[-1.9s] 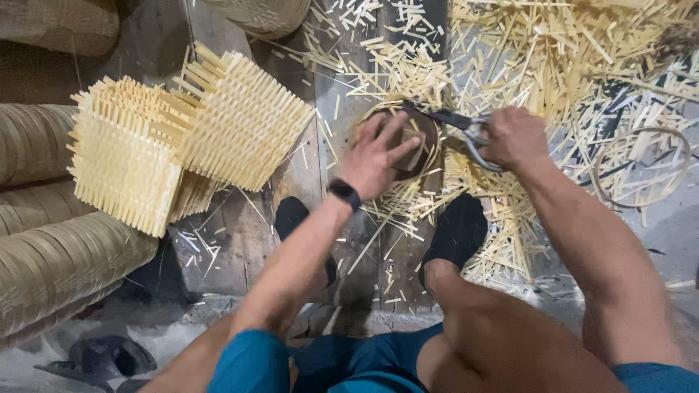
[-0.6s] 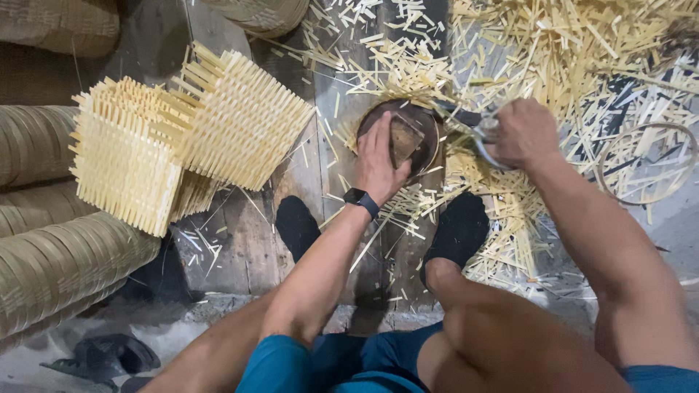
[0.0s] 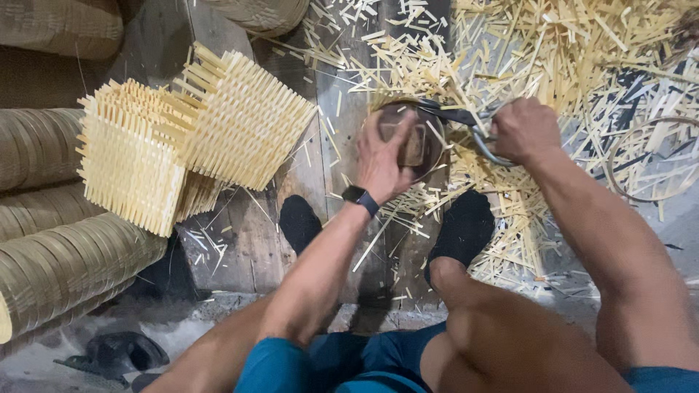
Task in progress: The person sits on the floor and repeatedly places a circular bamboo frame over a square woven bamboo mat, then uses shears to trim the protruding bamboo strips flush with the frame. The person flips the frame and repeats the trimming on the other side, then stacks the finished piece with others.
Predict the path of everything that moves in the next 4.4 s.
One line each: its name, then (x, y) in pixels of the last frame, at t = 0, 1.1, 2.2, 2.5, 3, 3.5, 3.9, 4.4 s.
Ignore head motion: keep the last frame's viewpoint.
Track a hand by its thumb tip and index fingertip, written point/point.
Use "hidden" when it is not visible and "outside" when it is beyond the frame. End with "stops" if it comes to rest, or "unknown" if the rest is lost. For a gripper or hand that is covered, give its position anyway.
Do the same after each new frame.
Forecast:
large metal shears: (470, 121) (470, 127) (538, 105) stops
round dark wooden mold with block handle: (406, 141) (408, 146) (414, 155) (413, 156) (415, 153) (419, 152) (424, 150) (530, 139)
round woven bamboo tray: (404, 141) (408, 147) (414, 154) (413, 155) (415, 153) (419, 153) (409, 142) (389, 136)
left hand: (400, 172)/(409, 113) (422, 179)/(428, 121) (403, 121)/(399, 113) (391, 113)/(383, 108) (382, 161)/(379, 166) (392, 173)/(393, 177) (404, 156)/(396, 136) (376, 133)/(355, 114)
right hand: (493, 134)/(512, 137) (495, 131)/(514, 128) (447, 136)/(451, 139) (449, 140)/(452, 145) (453, 162)/(455, 166) (447, 170)/(452, 174) (412, 171)/(447, 137) (500, 149)/(561, 113)

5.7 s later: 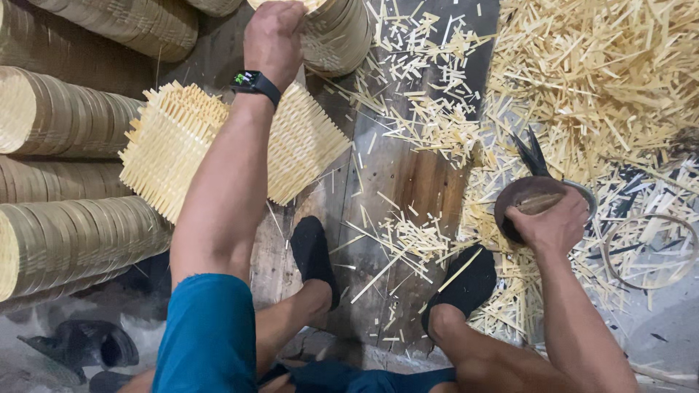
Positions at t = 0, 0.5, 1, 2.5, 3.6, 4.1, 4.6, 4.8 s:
round dark wooden mold with block handle: (531, 209) (431, 188) (421, 180) hidden hidden hidden hidden hidden
square woven bamboo mat: (299, 142) (299, 142) (295, 131) (423, 177) stops
thin bamboo hoop: (650, 251) (650, 251) (650, 251) (650, 251) (670, 251) (511, 238) (455, 329) (449, 314)
left hand: (296, 20)/(300, 13) (395, 173)/(396, 170) (275, 171)/(264, 173) (398, 229)/(411, 219) (344, 171)/(331, 161) (467, 179)/(479, 175) (438, 205)/(423, 259) (399, 193)/(413, 245)
right hand: (509, 208)/(567, 191) (460, 189)/(453, 189) (456, 201)/(455, 204) (457, 192)/(460, 185) (616, 256)/(627, 262) (491, 290)/(504, 276) (425, 291)/(438, 280) (412, 264)/(422, 260)

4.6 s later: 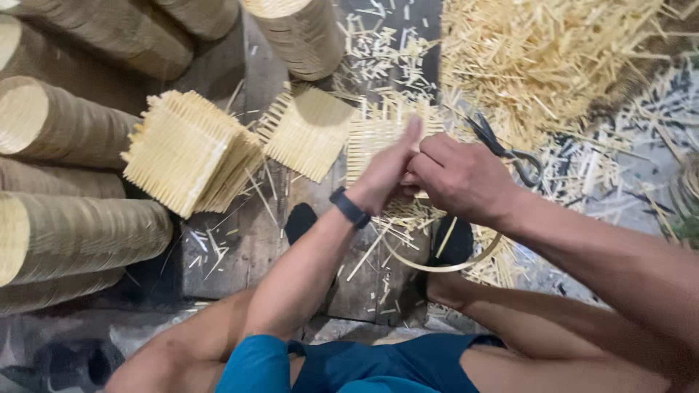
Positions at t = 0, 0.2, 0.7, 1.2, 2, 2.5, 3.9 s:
thin bamboo hoop: (439, 218) (428, 215) (383, 170) (383, 150) (383, 147) (384, 153) (390, 145)
left hand: (410, 118)/(405, 171) (378, 123)/(394, 169) (355, 124)/(360, 138) (339, 114)/(344, 134) (350, 153)/(344, 149) (352, 159)/(345, 155) (384, 122)/(382, 119)
right hand: (412, 180)/(421, 166) (397, 171)/(405, 163) (435, 114)/(424, 142) (433, 127)/(422, 143) (417, 149)/(422, 143) (418, 151)/(422, 147) (388, 191)/(391, 201)

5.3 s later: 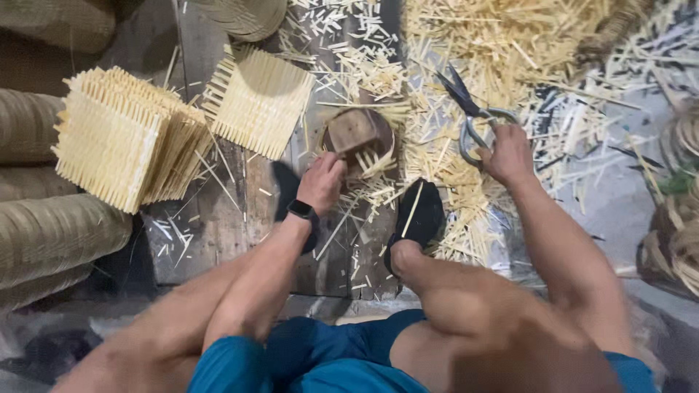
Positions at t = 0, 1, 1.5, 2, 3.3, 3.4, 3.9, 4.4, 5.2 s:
large metal shears: (478, 116) (435, 124) (424, 132) (413, 125) (424, 116) (431, 116) (423, 115) (412, 119) (424, 128)
round dark wooden mold with block handle: (358, 139) (360, 125) (355, 127) (366, 133) (363, 130) (358, 129) (360, 122) stops
square woven bamboo mat: (360, 144) (360, 128) (356, 130) (364, 133) (364, 130) (358, 129) (360, 123) stops
thin bamboo hoop: (358, 142) (360, 128) (356, 129) (364, 133) (363, 130) (358, 129) (360, 122) stops
left hand: (341, 175)/(344, 165) (375, 149)/(341, 108) (373, 155)/(350, 112) (369, 162)/(372, 116) (350, 152)/(367, 106) (376, 154)/(359, 108) (379, 146)/(342, 98) (379, 150)/(347, 101) (390, 137)/(330, 107)
right hand: (479, 149)/(493, 125) (420, 147)/(432, 154) (413, 151)/(444, 151) (428, 141)/(451, 128) (439, 130)/(455, 130) (440, 121)/(456, 117) (434, 130)/(450, 129) (425, 138)/(452, 131) (429, 144)/(450, 130)

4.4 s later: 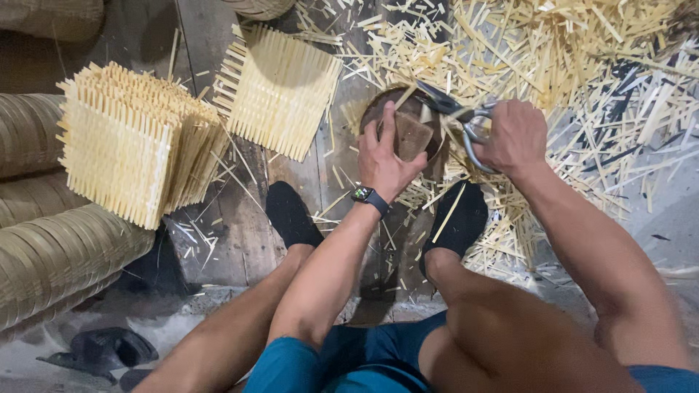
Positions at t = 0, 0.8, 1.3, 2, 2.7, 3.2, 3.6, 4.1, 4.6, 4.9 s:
large metal shears: (461, 116) (476, 129) (477, 118) (474, 110) (533, 102) stops
round dark wooden mold with block handle: (403, 128) (405, 131) (408, 131) (415, 134) (417, 147) (416, 146) (414, 141) (411, 140) (414, 145) (468, 165)
square woven bamboo mat: (403, 128) (405, 131) (408, 131) (412, 135) (412, 147) (411, 148) (410, 141) (409, 139) (401, 132) (399, 152)
thin bamboo hoop: (403, 128) (405, 131) (408, 131) (412, 135) (412, 146) (411, 148) (410, 141) (409, 139) (404, 135) (399, 152)
left hand: (421, 157)/(387, 102) (436, 148)/(367, 107) (424, 156)/(377, 109) (410, 167)/(415, 101) (412, 119)/(414, 104) (390, 109)/(378, 101) (377, 136)/(373, 137) (390, 164)/(392, 168) (378, 134)/(383, 125) (361, 120)/(359, 147)
right hand: (474, 137)/(508, 130) (479, 147)/(506, 130) (498, 129)/(517, 130) (479, 131)/(509, 108) (447, 138)/(453, 125) (443, 141)/(460, 131) (446, 152)/(446, 156) (437, 160)/(442, 165) (405, 169)/(436, 129) (470, 145)/(468, 128)

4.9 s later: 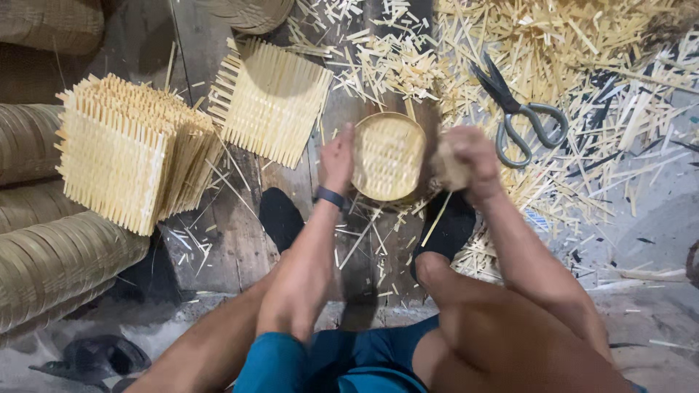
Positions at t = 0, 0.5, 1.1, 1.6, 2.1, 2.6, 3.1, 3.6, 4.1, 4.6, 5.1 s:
round dark wooden mold with block handle: (452, 164) (505, 138) (497, 135) (496, 135) (422, 138) (377, 146) (377, 146) hidden hidden hidden hidden
square woven bamboo mat: (388, 156) (370, 129) outside outside outside hidden hidden hidden hidden hidden hidden
thin bamboo hoop: (388, 156) (370, 129) outside outside outside hidden hidden hidden hidden hidden hidden
square woven bamboo mat: (272, 102) (272, 102) (272, 102) (272, 102) (272, 102) (268, 90) (291, 90) (386, 144) (383, 141) stops
bundle of bamboo hoops: hidden hidden hidden hidden hidden hidden hidden hidden outside outside (693, 198)
left hand: (349, 124)/(348, 152) (398, 164)/(398, 141) outside outside (375, 106)/(376, 111) (307, 131)/(280, 105) (294, 148)/(294, 134) (346, 151)/(339, 139) (331, 153)/(325, 144) (277, 137)/(273, 129) (287, 145)/(284, 135)
right hand: (454, 146)/(453, 129) (494, 135)/(541, 113) (488, 133)/(537, 112) (486, 135)/(536, 112) (472, 118)/(443, 114) (427, 145)/(426, 147) (456, 121)/(439, 127) (424, 150)/(431, 139) (478, 143)/(496, 129) outside (608, 158)/(615, 162)

